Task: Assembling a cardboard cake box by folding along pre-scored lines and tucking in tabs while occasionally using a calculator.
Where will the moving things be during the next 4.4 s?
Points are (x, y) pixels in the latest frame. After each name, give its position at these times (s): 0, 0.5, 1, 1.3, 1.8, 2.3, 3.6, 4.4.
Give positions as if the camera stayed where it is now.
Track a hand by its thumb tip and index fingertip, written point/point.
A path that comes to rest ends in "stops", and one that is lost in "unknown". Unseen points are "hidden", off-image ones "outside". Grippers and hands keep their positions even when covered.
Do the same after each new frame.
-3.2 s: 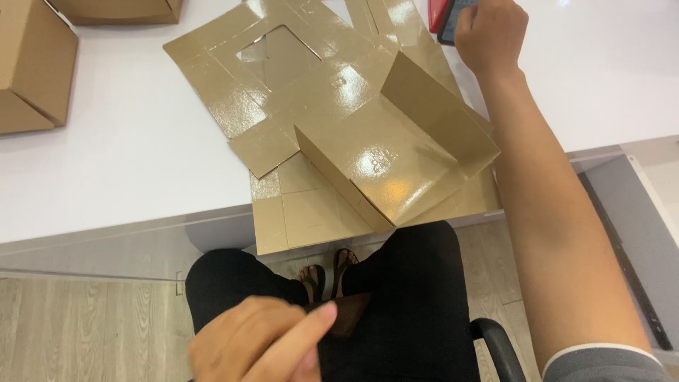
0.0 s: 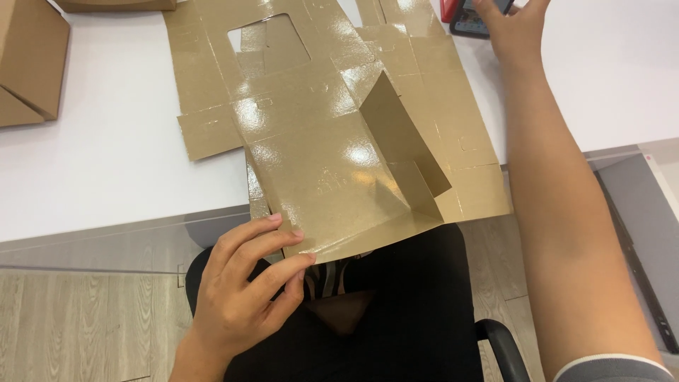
partly folded glossy cardboard cake box: (310, 125) (312, 123) (311, 126) (310, 120) (295, 113) (311, 112) stops

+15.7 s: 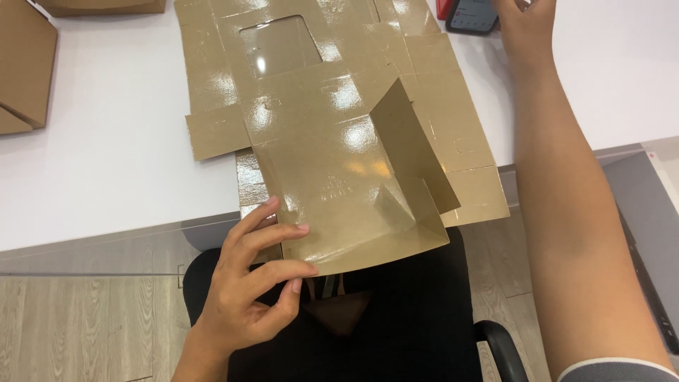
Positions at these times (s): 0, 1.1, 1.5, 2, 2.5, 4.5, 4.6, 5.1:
partly folded glossy cardboard cake box: (312, 126) (314, 57) (310, 61) stops
left hand: (295, 274)/(312, 274) (414, 224)/(429, 213) (395, 269)/(413, 271) (280, 240)/(299, 230) (256, 221)/(268, 203) stops
right hand: outside (486, 9)/outside (467, 4)/outside (506, 0)/outside (490, 16)/outside (479, 8)/outside (473, 21)/outside (469, 11)/outside

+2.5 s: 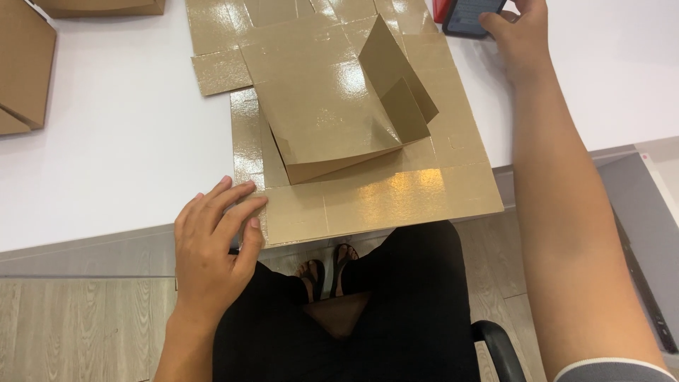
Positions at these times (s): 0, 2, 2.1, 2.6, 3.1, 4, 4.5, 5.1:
partly folded glossy cardboard cake box: (308, 60) (308, 60) (308, 60) (308, 60) (308, 60) (308, 60) (308, 60) (311, 107)
right hand: (485, 18)/outside (474, 11)/outside (468, 24)/outside (464, 14)/outside unknown

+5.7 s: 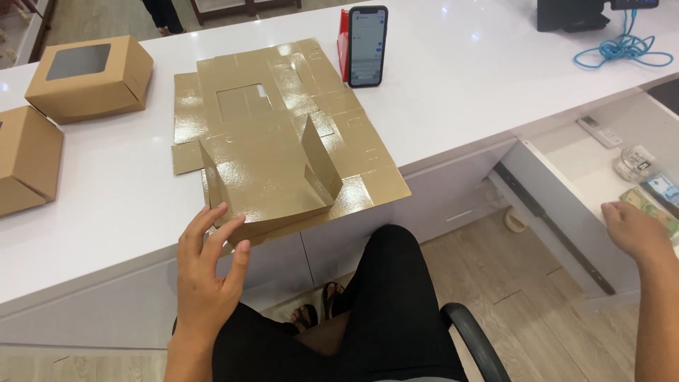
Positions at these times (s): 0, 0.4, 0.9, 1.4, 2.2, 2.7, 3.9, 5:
partly folded glossy cardboard cake box: (258, 140) (276, 124) (276, 124) (269, 95) (263, 97) stops
left hand: (241, 242)/(240, 221) (244, 231)/(241, 213) (270, 196)/(266, 180) (262, 183)/(246, 139) (253, 185)/(229, 135) stops
right hand: (609, 202)/(607, 205) (638, 219)/(630, 233) (426, 110)/(426, 91) (345, 74)/(371, 34) (361, 63)/(368, 46) (362, 62)/(367, 50) (363, 66)/(367, 50) (368, 66)/(373, 51)

